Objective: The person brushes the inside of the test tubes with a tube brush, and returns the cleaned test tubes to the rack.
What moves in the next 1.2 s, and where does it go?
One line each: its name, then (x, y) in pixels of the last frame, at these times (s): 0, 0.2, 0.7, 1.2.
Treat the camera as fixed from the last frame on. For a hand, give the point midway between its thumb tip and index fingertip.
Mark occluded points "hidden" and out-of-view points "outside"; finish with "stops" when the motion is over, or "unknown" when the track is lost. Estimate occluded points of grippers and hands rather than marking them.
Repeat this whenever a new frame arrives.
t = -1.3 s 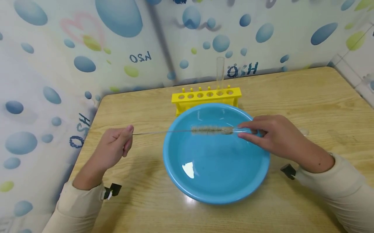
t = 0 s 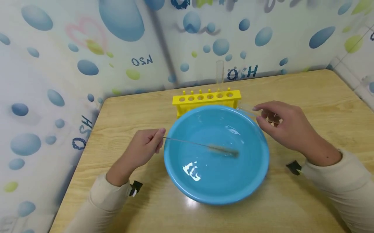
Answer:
clear glass test tube: (270, 116) (268, 113) (256, 79) (232, 66)
left hand: (158, 140) (167, 140) (167, 144) (166, 144)
right hand: (252, 114) (255, 109) (250, 79) (229, 62)

